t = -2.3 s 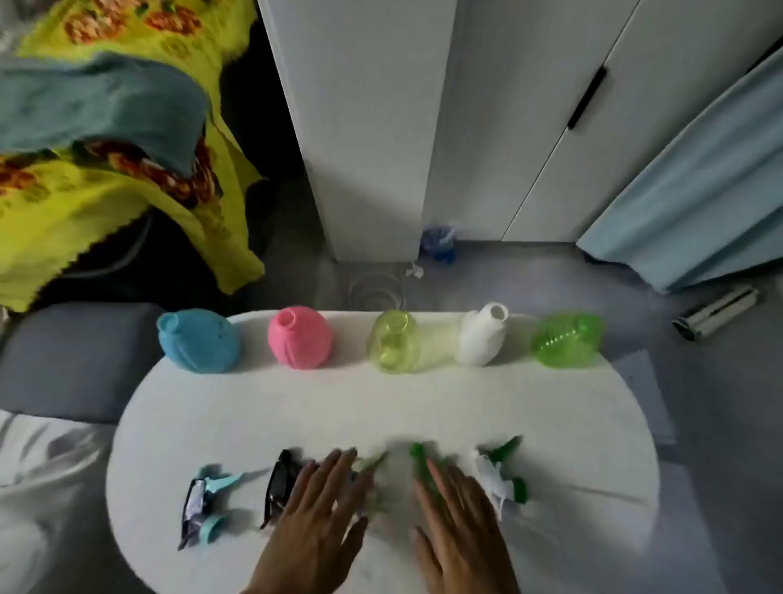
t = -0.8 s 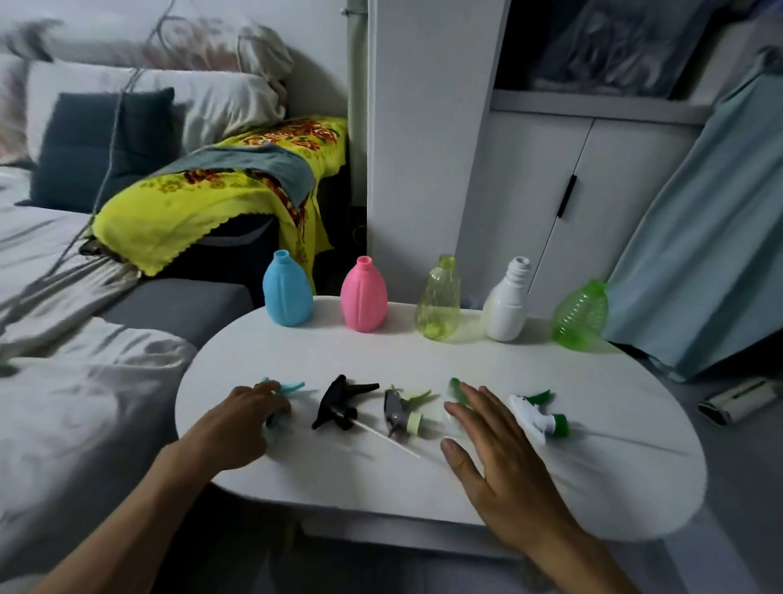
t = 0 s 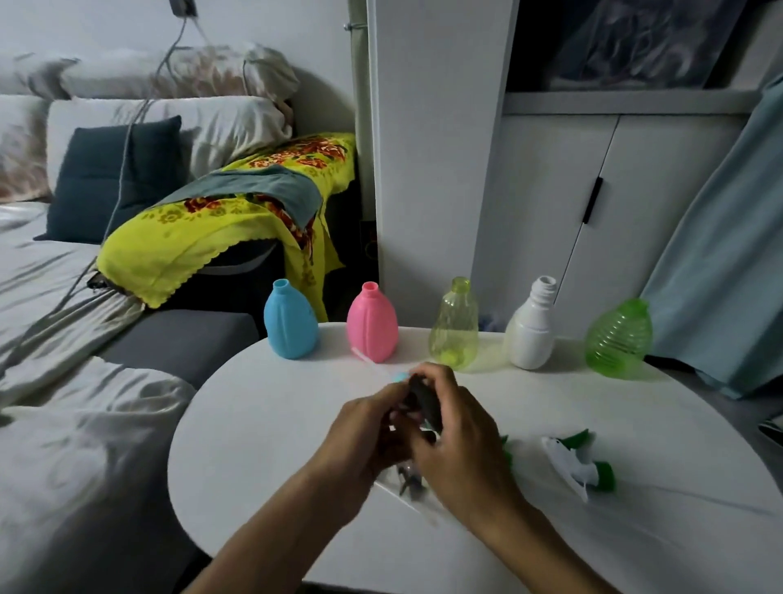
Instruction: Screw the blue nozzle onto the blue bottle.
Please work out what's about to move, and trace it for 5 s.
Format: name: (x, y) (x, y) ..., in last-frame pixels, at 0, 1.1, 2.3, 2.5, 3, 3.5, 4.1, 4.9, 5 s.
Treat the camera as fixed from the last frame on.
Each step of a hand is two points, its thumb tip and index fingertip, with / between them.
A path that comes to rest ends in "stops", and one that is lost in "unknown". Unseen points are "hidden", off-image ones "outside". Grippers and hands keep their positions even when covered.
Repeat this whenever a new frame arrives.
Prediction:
blue bottle: (291, 322) (289, 311) (406, 380) (408, 381) (399, 372) (428, 373) (448, 391) (442, 393) (446, 401)
blue and gray spray nozzle: (420, 398) (518, 355) (511, 372) (513, 389) (498, 342) (480, 290) (483, 294) (487, 286) (495, 290)
left hand: (412, 383)/(437, 404) (316, 341)/(273, 300) (402, 425)/(399, 331) (403, 427)/(400, 332) (400, 424)/(390, 324) (464, 426)/(423, 341) (484, 436)/(450, 362) (466, 421)/(450, 367) (462, 422)/(460, 385)
right hand: (393, 416)/(406, 375) (498, 364)/(498, 338) (480, 387)/(484, 358) (485, 376)/(508, 343) (498, 370)/(490, 360) (520, 332)/(483, 324) (466, 339)/(463, 317) (471, 329)/(462, 318) (477, 324)/(464, 317)

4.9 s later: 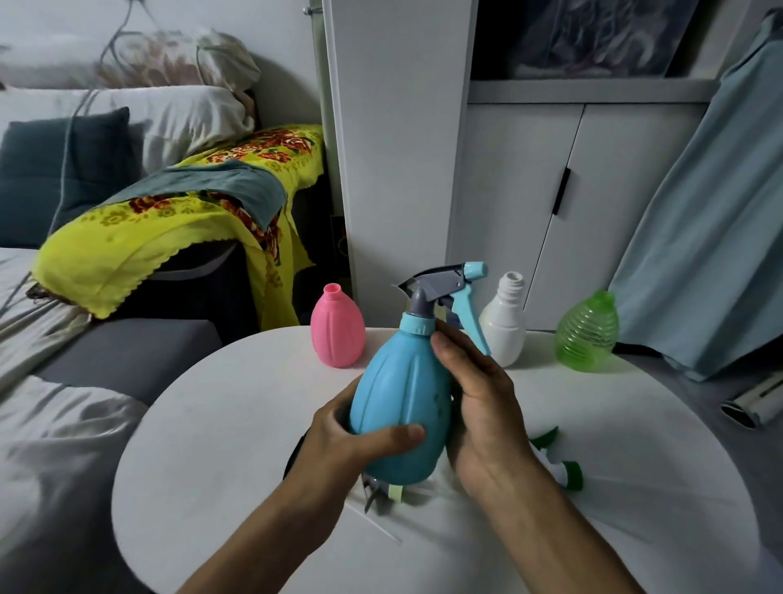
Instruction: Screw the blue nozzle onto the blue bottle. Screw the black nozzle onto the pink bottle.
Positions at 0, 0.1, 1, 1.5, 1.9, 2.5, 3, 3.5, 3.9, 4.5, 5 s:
blue bottle: (401, 404) (406, 413) (371, 388) (406, 411) (411, 429) (412, 423) (397, 411) (252, 325) stops
blue and gray spray nozzle: (440, 291) (449, 295) (463, 300) (498, 320) (469, 330) (463, 337) (439, 342) (246, 264) (234, 267) stops
black spray nozzle: (295, 454) (295, 454) (295, 454) (295, 454) (295, 454) (295, 454) (295, 454) (295, 454) (295, 454) (304, 463) (468, 296)
left hand: (423, 438)/(409, 376) (418, 440)/(419, 395) (343, 354)/(364, 352) (376, 372)/(398, 374) (446, 484)/(417, 366) (453, 478)/(423, 376) (441, 459)/(392, 366) (280, 347)/(244, 304) (267, 341)/(239, 303) (207, 377)/(201, 351) (346, 350)/(297, 307)
right hand: (428, 336)/(421, 324) (434, 331)/(422, 322) (441, 329)/(435, 318) (449, 318)/(460, 364) (422, 342)/(441, 379) (413, 335)/(421, 379) (386, 342)/(400, 338) (356, 428)/(366, 387) (343, 436)/(348, 386) (324, 532)/(323, 501) (442, 332)/(461, 311)

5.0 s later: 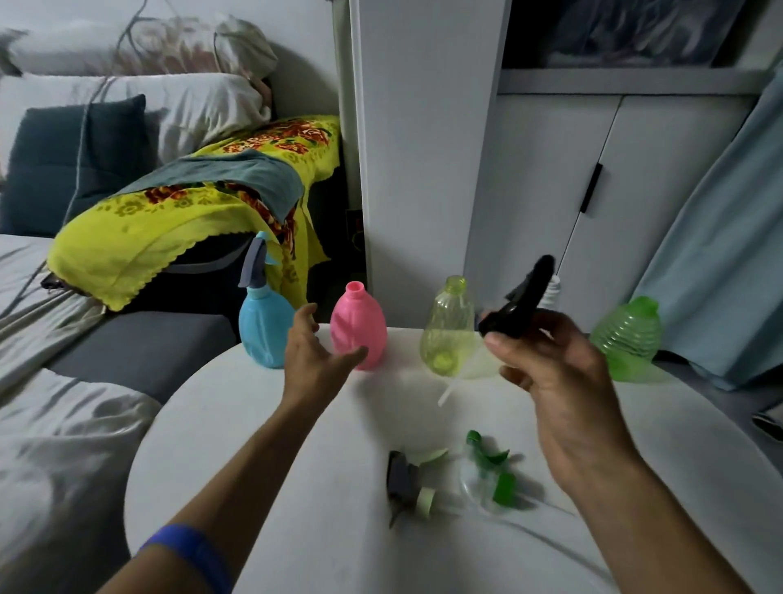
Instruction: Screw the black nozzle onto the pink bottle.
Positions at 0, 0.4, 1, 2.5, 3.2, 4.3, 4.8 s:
pink bottle: (358, 327) (353, 321) (378, 378) (403, 410) (412, 411) (443, 419) (485, 446)
black spray nozzle: (521, 303) (560, 302) (651, 306) (474, 428) (505, 474) (542, 370) (552, 335)
left hand: (369, 351)/(318, 305) (381, 335)/(337, 303) (387, 437)/(350, 345) (409, 469)/(395, 359) (415, 467)/(402, 358) (498, 480)/(424, 378) (528, 487)/(459, 361)
right hand: (485, 339)/(508, 318) (540, 328)/(538, 309) (591, 315)/(594, 308) (450, 415)/(444, 392) (467, 394)/(466, 391) (481, 362)/(489, 365) (517, 338)/(493, 344)

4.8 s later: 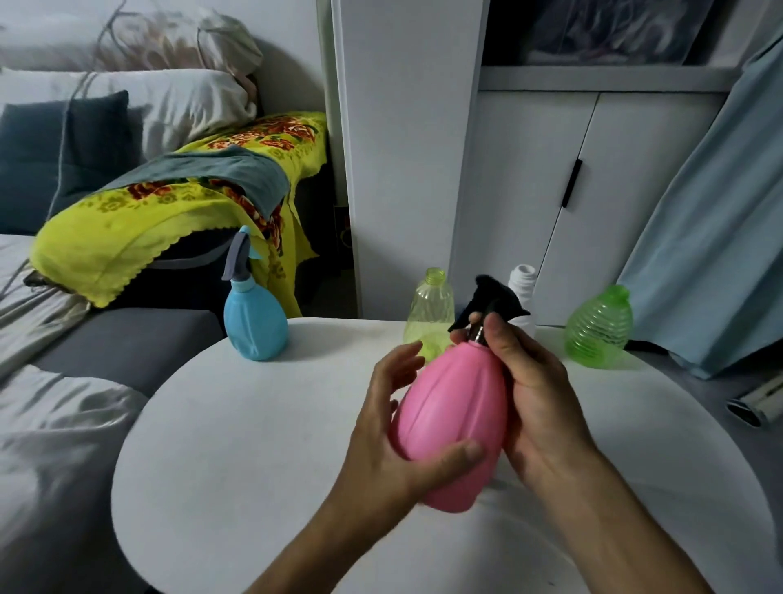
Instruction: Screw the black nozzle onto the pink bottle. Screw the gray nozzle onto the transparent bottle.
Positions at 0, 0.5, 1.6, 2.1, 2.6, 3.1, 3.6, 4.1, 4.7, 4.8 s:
pink bottle: (451, 423) (438, 398) (433, 453) (449, 431) (414, 403) (339, 324) stops
black spray nozzle: (489, 306) (488, 288) (509, 340) (514, 332) (446, 326) (340, 268) stops
gray and pale green spray nozzle: (384, 475) (384, 475) (384, 475) (384, 475) (384, 475) (384, 475) (384, 475) (382, 468) (670, 262) (689, 259)
left hand: (491, 459)/(430, 346) (482, 477)/(429, 349) (453, 501)/(456, 399) (491, 488)/(460, 379) (458, 455)/(403, 364) (362, 346)/(324, 300) (367, 341)/(327, 298) (340, 343)/(318, 323) (463, 330)/(412, 292) (465, 325)/(427, 296)
right hand: (483, 323)/(464, 330) (487, 332)/(461, 320) (440, 365)/(470, 392) (451, 345)/(471, 379) (389, 374)/(408, 351) (376, 435)/(387, 385) (400, 476)/(390, 449) (394, 478)/(386, 456) (632, 292)/(633, 271) (658, 279)/(653, 267)

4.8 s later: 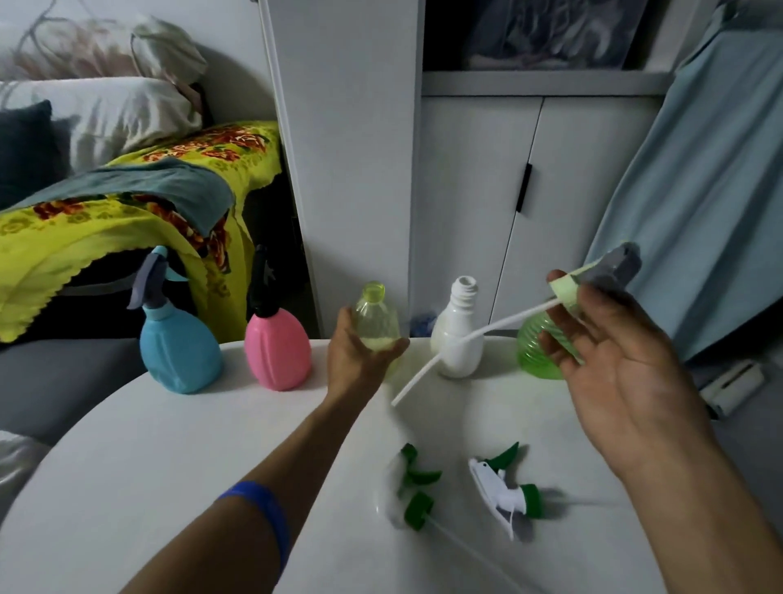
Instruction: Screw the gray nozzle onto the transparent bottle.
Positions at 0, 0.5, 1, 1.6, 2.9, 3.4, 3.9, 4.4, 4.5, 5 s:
transparent yellowish bottle: (376, 322) (312, 390) (298, 399) (320, 406) (307, 430) (299, 429) (294, 468) (313, 429) stops
gray and pale green spray nozzle: (602, 276) (627, 276) (558, 271) (405, 324) (368, 408) (367, 415) (370, 432) (376, 416) stops
left hand: (408, 343)/(368, 313) (336, 451)/(295, 360) (312, 453)/(277, 366) (325, 464)/(298, 377) (299, 488)/(294, 388) (287, 490)/(281, 387) (295, 540)/(309, 416) (291, 491)/(287, 393) stops
right hand: (581, 294)/(576, 281) (618, 285)/(593, 264) (554, 289)/(533, 262) (406, 357)/(397, 338) (363, 409)/(360, 392) (349, 438)/(351, 388) (356, 459)/(356, 424) (351, 435)/(358, 378) (347, 424)/(362, 368) (354, 416)/(369, 365)

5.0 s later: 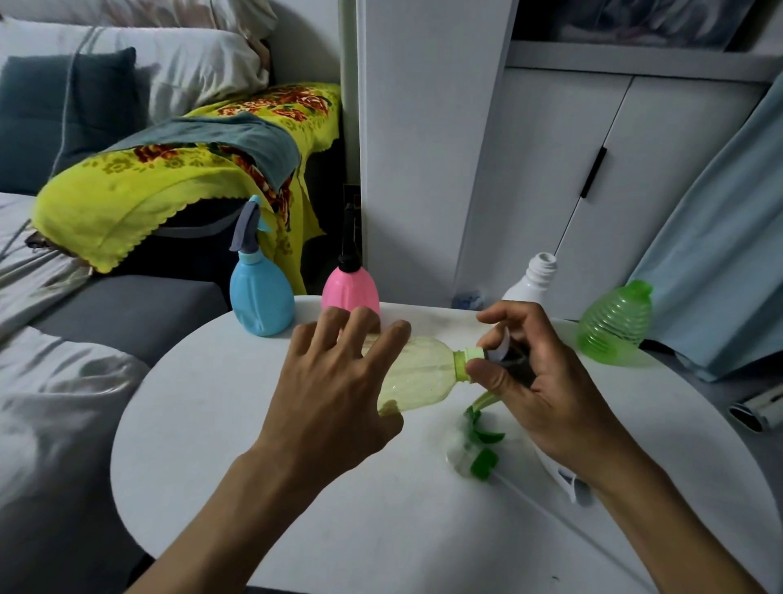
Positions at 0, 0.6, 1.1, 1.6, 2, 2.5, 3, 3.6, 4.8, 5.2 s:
transparent yellowish bottle: (415, 374) (416, 373) (414, 370) (415, 371) (416, 374) (413, 377) (436, 461) (431, 499) (464, 375) (479, 299)
gray and pale green spray nozzle: (504, 359) (504, 360) (503, 363) (502, 362) (504, 365) (512, 382) (506, 289) (537, 332) (495, 269) (532, 194)
left hand: (386, 422)/(387, 337) (387, 425)/(387, 337) (384, 418)/(387, 334) (386, 420)/(388, 335) (390, 425)/(390, 337) (421, 419)/(421, 339) (470, 429)/(474, 409) (493, 499)/(494, 449) (494, 428)/(464, 334) (419, 377)/(401, 308)
right hand: (474, 360)/(481, 319) (466, 367)/(477, 316) (458, 379)/(474, 317) (462, 375)/(475, 323) (461, 395)/(468, 327) (475, 379)/(476, 358) (508, 339)/(468, 321) (490, 354)/(515, 404) (425, 394)/(460, 329) (445, 296)/(495, 256)

